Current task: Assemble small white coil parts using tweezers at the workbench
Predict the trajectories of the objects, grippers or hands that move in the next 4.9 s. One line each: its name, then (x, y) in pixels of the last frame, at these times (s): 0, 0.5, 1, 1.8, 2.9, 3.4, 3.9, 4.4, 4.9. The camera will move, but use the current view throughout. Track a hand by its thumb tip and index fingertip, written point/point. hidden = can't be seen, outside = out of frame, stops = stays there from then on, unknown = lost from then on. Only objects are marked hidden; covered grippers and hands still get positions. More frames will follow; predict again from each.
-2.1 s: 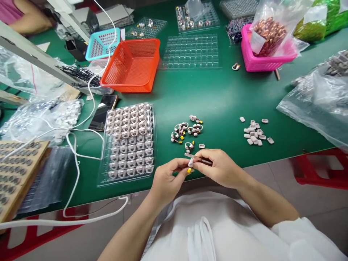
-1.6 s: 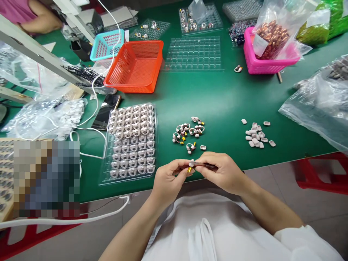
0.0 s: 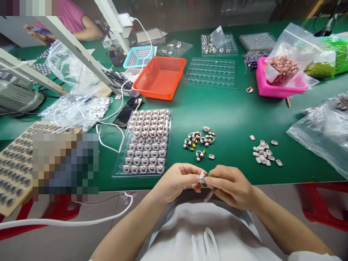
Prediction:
white ear-clip part with yellow component: (202, 178) (198, 169) (198, 169) (196, 168) (195, 168) (195, 168) (197, 169) (198, 172) (200, 173)
metal tweezers: (211, 193) (247, 172) (235, 182) (232, 185) (227, 183) (230, 182) (232, 181) (232, 178) (233, 174)
left hand: (206, 178)/(206, 176) (203, 168)/(200, 166) (200, 168)/(198, 165) (199, 166)/(197, 164) (197, 165)/(196, 163) (197, 165)/(197, 164) (200, 167)/(197, 165) (201, 168)/(199, 167) (200, 171)/(201, 169)
right hand: (215, 187)/(204, 184) (246, 173)/(232, 168) (228, 183)/(224, 179) (223, 186)/(220, 182) (222, 186)/(219, 182) (223, 183)/(220, 180) (225, 184)/(222, 180) (227, 182)/(223, 178) (229, 177)/(227, 172)

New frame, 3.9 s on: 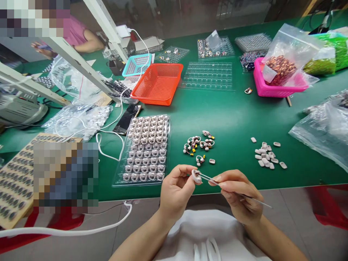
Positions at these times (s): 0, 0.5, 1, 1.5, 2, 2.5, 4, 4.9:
white ear-clip part with yellow component: (196, 176) (198, 180) (200, 181) (199, 181) (199, 179) (197, 181) (199, 180) (200, 183)
metal tweezers: (233, 189) (233, 186) (233, 181) (233, 180) (231, 178) (233, 188) (231, 179) (232, 182)
left hand: (199, 174)/(196, 172) (200, 175)/(199, 174) (200, 179)/(200, 176) (195, 178)/(199, 175) (193, 179)/(199, 174) (199, 178)/(200, 176) (196, 179)/(200, 175) (202, 180)/(201, 178)
right hand: (226, 192)/(222, 188) (228, 190)/(223, 187) (230, 184)/(227, 180) (231, 183)/(229, 179) (228, 180)/(227, 176) (226, 191)/(224, 188) (228, 181)/(227, 177) (231, 184)/(230, 182)

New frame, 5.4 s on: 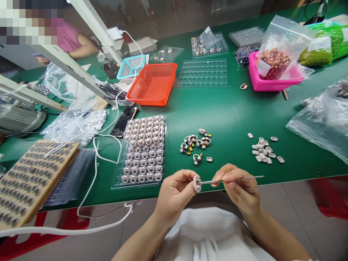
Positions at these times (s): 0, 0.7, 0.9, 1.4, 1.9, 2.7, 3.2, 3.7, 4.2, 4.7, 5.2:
white ear-clip part with yellow component: (197, 184) (198, 184) (199, 184) (201, 184) (203, 186) (201, 184) (201, 179) (196, 176) (197, 180) (199, 181) (200, 182)
metal tweezers: (231, 180) (214, 177) (214, 176) (215, 174) (217, 174) (214, 172) (215, 172) (232, 167) (241, 183) (233, 178) (230, 173)
left hand: (201, 181)/(200, 182) (200, 180)/(200, 181) (200, 182)/(200, 179) (202, 182)/(203, 178) (205, 185)/(204, 180) (204, 183)/(203, 180) (201, 177)/(203, 173) (197, 175)/(200, 175) (197, 177)/(199, 174) (197, 179)/(200, 175) (200, 180)/(203, 178)
right hand: (230, 182)/(226, 181) (198, 185)/(197, 182) (199, 183)/(198, 179) (201, 179)/(201, 181) (202, 182)/(203, 183) (201, 181)/(206, 183) (205, 178)/(203, 181) (223, 169)/(214, 167) (224, 188)/(226, 181) (218, 183)/(219, 176) (221, 179)/(222, 175)

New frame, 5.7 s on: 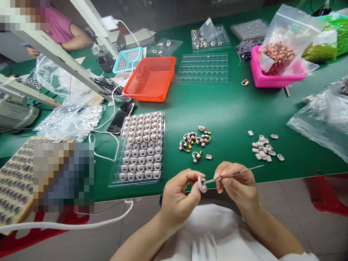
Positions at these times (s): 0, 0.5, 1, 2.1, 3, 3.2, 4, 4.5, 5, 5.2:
white ear-clip part with yellow component: (202, 184) (202, 183) (199, 183) (204, 184) (204, 185) (202, 183) (200, 181) (199, 177) (201, 180) (202, 181)
metal tweezers: (233, 174) (231, 173) (243, 167) (219, 169) (219, 171) (215, 167) (210, 168) (218, 174) stops
left hand: (200, 181)/(204, 180) (197, 181)/(203, 178) (199, 179)/(202, 179) (203, 181)/(208, 174) (203, 185)/(209, 179) (203, 182)/(207, 173) (201, 177)/(204, 174) (199, 176)/(198, 172) (201, 179)/(199, 176) (202, 180)/(201, 176)
right hand: (225, 181)/(226, 176) (225, 178)/(224, 175) (231, 168)/(220, 172) (204, 180)/(209, 179) (205, 182)/(210, 181) (203, 179)/(210, 179) (204, 183)/(205, 183) (205, 179)/(206, 184) stops

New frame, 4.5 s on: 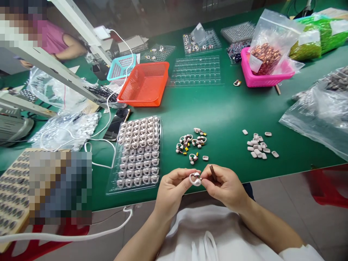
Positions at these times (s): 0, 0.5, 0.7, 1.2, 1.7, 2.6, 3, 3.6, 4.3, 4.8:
metal tweezers: (214, 175) (214, 174) (214, 173) (212, 171) (207, 174) (212, 172) (232, 167) (231, 179) (224, 175) (214, 169)
left hand: (195, 178)/(194, 174) (197, 181)/(195, 178) (198, 182)/(197, 178) (197, 182)/(197, 178) (191, 183)/(198, 180) (196, 183)/(202, 177) (191, 176)/(195, 174) (189, 177)/(191, 172) stops
right hand: (202, 181)/(202, 185) (201, 181)/(203, 184) (201, 180)/(203, 185) (199, 181)/(203, 180) (198, 184)/(200, 182) (201, 180)/(201, 178) (234, 164)/(215, 165) (224, 182)/(219, 176) (222, 177)/(216, 173) (216, 168)/(212, 168)

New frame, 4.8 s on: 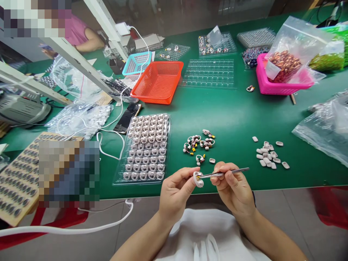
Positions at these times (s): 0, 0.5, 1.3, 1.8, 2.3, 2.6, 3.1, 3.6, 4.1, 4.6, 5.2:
white ear-clip part with yellow component: (198, 179) (198, 178) (200, 180) (203, 188) (199, 179) (198, 184) (207, 185) (210, 185) (209, 182) (202, 174) (198, 165)
metal tweezers: (225, 173) (230, 175) (225, 171) (243, 176) (227, 226) (248, 181) (222, 180) (224, 178) (219, 176) (249, 153) (287, 143)
left hand: (197, 177)/(199, 170) (197, 177)/(197, 169) (199, 178)/(202, 174) (204, 184)/(207, 184) (196, 176)/(201, 177) (196, 181)/(201, 180) (205, 185)/(211, 177) (208, 185)/(213, 177) (207, 184)/(212, 179) (204, 172)/(204, 173) (202, 165)/(203, 169)
right hand: (227, 172)/(223, 171) (232, 176)/(227, 172) (227, 170)/(223, 169) (234, 184)/(226, 186) (221, 220)/(209, 218) (234, 185)/(224, 180) (211, 183)/(208, 178) (211, 182)/(209, 183) (209, 179)/(210, 184) (244, 160)/(238, 153) (283, 146)/(279, 143)

